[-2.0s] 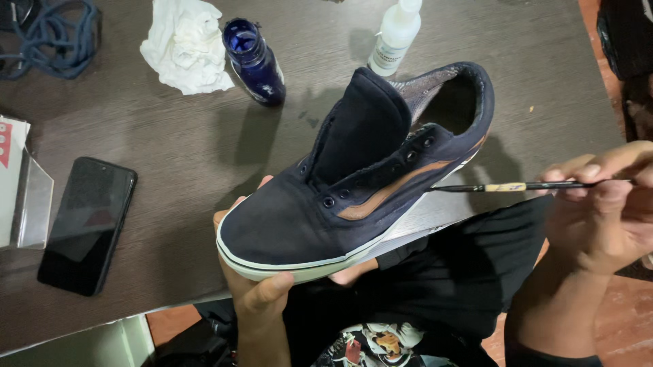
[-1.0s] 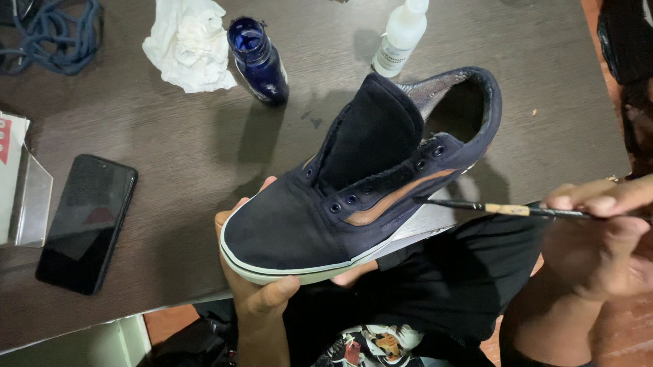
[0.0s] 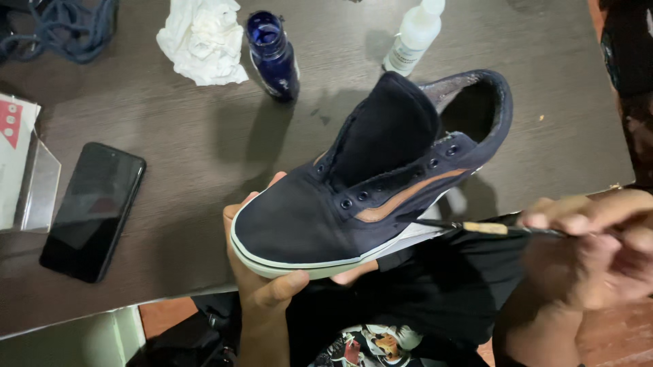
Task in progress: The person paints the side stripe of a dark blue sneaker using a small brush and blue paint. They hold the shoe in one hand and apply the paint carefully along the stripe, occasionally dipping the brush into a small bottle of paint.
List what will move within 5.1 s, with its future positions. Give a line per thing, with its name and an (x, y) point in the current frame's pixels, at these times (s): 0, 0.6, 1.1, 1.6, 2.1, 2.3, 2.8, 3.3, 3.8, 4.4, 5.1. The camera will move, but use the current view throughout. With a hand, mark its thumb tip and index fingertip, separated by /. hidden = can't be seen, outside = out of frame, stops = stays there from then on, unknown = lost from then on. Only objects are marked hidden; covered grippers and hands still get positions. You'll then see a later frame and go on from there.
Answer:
thin black paintbrush: (518, 230) (510, 224) (529, 218) (511, 229) (527, 222) (514, 223) (523, 227) (509, 222) (555, 201) (529, 210) (556, 206)
right hand: (599, 235)/(612, 254) (584, 230)/(611, 230) (606, 220)/(626, 224) (584, 231)/(610, 230) (614, 226)/(628, 218) (590, 219)/(615, 217) (607, 229)/(617, 242) (579, 218)/(604, 216) (634, 209)/(610, 200) (602, 215)/(623, 217) (627, 216)/(647, 219)

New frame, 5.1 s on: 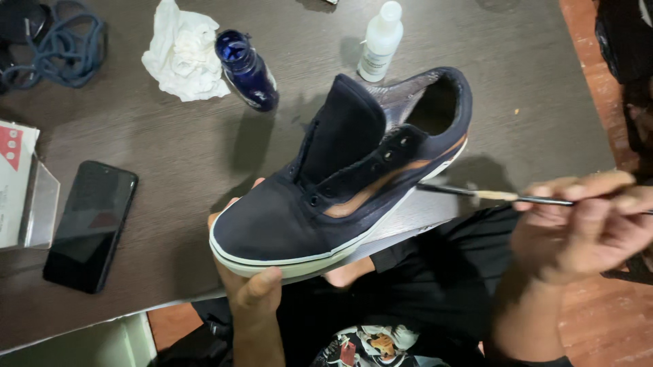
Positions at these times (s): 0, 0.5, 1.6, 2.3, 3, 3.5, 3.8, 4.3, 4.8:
dark blue sneaker: (342, 174) (343, 178) (346, 177) (344, 177) (344, 177) (342, 175) (342, 181) (338, 192) (338, 192)
thin black paintbrush: (530, 199) (554, 196) (541, 189) (539, 192) (549, 194) (534, 198) (566, 213) (637, 185) outside
left hand: (277, 274)/(240, 203) (279, 275)/(241, 206) (281, 278)/(244, 205) (280, 278)/(240, 204) (280, 279)/(241, 206) (275, 277)/(238, 204) (276, 276)/(233, 196) (278, 307)/(164, 190) (462, 213)/(451, 179)
right hand: (595, 205)/(615, 207) (643, 204)/(639, 210) (621, 199)/(636, 216) (623, 200)/(638, 220) (634, 207)/(625, 224) (612, 217)/(627, 230) (643, 238)/(611, 231) outside outside

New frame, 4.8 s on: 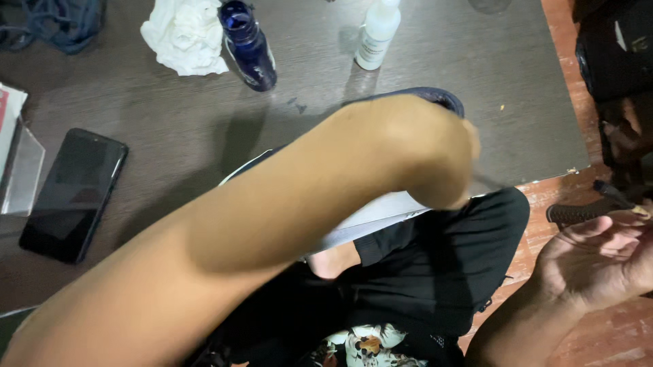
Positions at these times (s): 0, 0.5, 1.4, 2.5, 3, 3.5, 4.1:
thin black paintbrush: (631, 205) (593, 221) (528, 227) (486, 207) (486, 200) (498, 201) (485, 196)
left hand: (456, 188)/(446, 161) (410, 174)/(396, 173) (399, 131)/(393, 111) (395, 123)/(388, 103) (395, 121)/(390, 107) (395, 122)/(389, 106) (399, 125)/(386, 99)
right hand: outside (635, 244)/(636, 221) (562, 242)/(578, 243) (510, 219)/(535, 227) (508, 210)/(533, 219) (520, 214)/(547, 226) (501, 206)/(529, 217)

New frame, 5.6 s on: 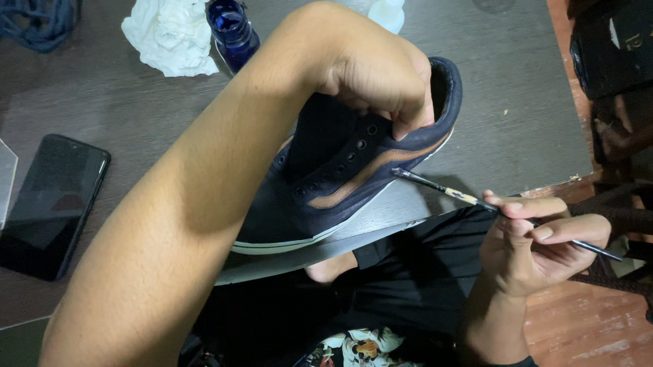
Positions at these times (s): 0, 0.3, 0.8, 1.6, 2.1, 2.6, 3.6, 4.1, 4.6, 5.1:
thin black paintbrush: (495, 208) (506, 204) (513, 203) (507, 219) (518, 203) (531, 197) (539, 203) (511, 236) (519, 216) (522, 206)
left hand: (400, 131)/(391, 107) (397, 130)/(389, 112) (401, 131)/(390, 110) (399, 132)/(390, 118) (397, 133)/(396, 145) (396, 135)/(399, 151) (399, 134)/(403, 150) (400, 133)/(401, 150) (395, 130)/(394, 136) (394, 131)/(396, 151)
right hand: (516, 218)/(547, 231) (522, 212)/(557, 226) (531, 212)/(561, 225) (533, 236)/(562, 246) (533, 211)/(565, 225) (545, 204)/(580, 221) (550, 200)/(578, 237) (523, 251)/(553, 271) (532, 228)/(561, 249) (541, 216)/(572, 233)

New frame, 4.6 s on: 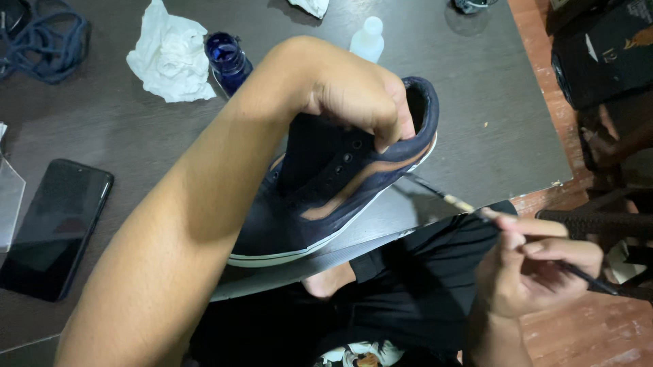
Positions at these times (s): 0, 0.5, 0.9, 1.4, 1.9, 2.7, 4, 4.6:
thin black paintbrush: (498, 222) (500, 213) (497, 231) (471, 224) (485, 222) (483, 222) (499, 205) (498, 213)
left hand: (377, 146)/(376, 152) (376, 148)/(379, 166) (379, 149)/(381, 163) (375, 146)/(374, 160) (383, 148)/(369, 120) stops
right hand: (509, 233)/(538, 252) (517, 221)/(547, 236) (517, 236)/(548, 256) (492, 227)/(522, 238) (508, 227)/(537, 242) (499, 223)/(534, 238) (521, 202)/(545, 216) (522, 205)/(543, 220)

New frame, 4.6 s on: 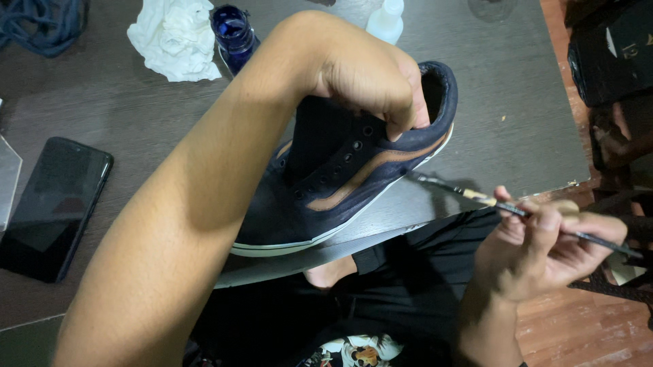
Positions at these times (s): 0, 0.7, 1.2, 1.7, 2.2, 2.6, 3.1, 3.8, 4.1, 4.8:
thin black paintbrush: (516, 211) (505, 205) (509, 207) (507, 210) (506, 211) (499, 217) (515, 214) (491, 222) (494, 232) (507, 219)
left hand: (394, 131)/(385, 110) (397, 135)/(385, 117) (394, 133)/(386, 117) (397, 136)/(386, 131) (396, 135)/(388, 131) (397, 137)/(387, 135) (396, 134)/(403, 136) (389, 132)/(422, 147) (387, 131)/(404, 140) (393, 124)/(384, 118)
right hand: (544, 204)/(565, 220) (533, 203)/(551, 217) (536, 206)/(554, 222) (536, 212)/(553, 225) (534, 213)/(553, 229) (525, 220)/(546, 234) (545, 217)/(561, 232) (511, 226)/(528, 241) (518, 238)/(535, 251) (527, 224)/(546, 240)

